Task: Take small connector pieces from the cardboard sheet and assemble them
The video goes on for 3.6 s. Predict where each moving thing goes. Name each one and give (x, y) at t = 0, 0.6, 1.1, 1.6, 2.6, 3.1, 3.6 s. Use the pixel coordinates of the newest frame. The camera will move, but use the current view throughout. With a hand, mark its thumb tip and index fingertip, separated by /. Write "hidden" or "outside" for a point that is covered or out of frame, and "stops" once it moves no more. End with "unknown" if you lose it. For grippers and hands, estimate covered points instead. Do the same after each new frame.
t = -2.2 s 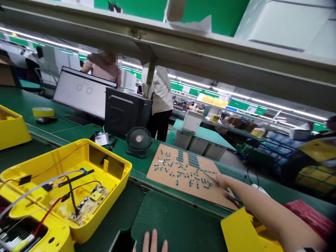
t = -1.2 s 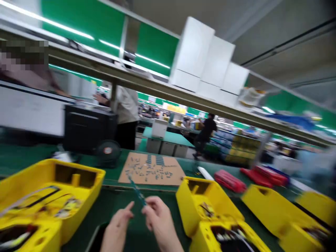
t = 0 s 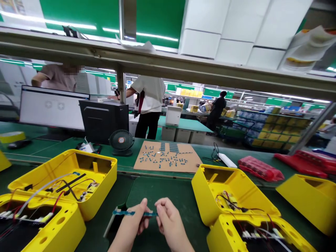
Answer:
teal connector strip: (133, 213) (130, 215) (137, 213) (141, 212) (141, 216) (148, 207) (155, 208)
left hand: (147, 198)/(151, 218) (145, 201)/(147, 220) (146, 202)/(147, 220) (144, 198)/(143, 217) (144, 200)/(143, 221) (144, 198)/(144, 216) (153, 205)/(150, 221)

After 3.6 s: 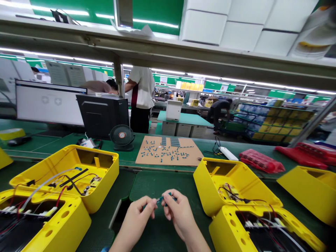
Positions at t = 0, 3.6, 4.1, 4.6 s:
right hand: (164, 193)/(162, 197) (165, 158)/(165, 158) (164, 155)/(163, 154) (163, 154)/(161, 151)

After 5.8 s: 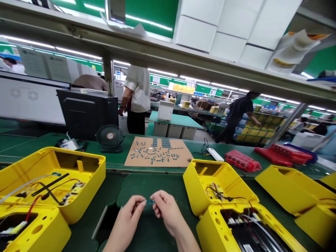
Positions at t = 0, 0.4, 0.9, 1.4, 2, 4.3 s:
left hand: (145, 202)/(144, 203) (142, 200)/(140, 212) (143, 200)/(143, 201) (143, 201)/(141, 213) (142, 200)/(140, 214) (138, 200)/(140, 193)
right hand: (153, 194)/(151, 200) (152, 195)/(150, 202) (150, 197)/(151, 202) (148, 198)/(148, 203) (151, 199)/(149, 203) (139, 157)/(139, 153)

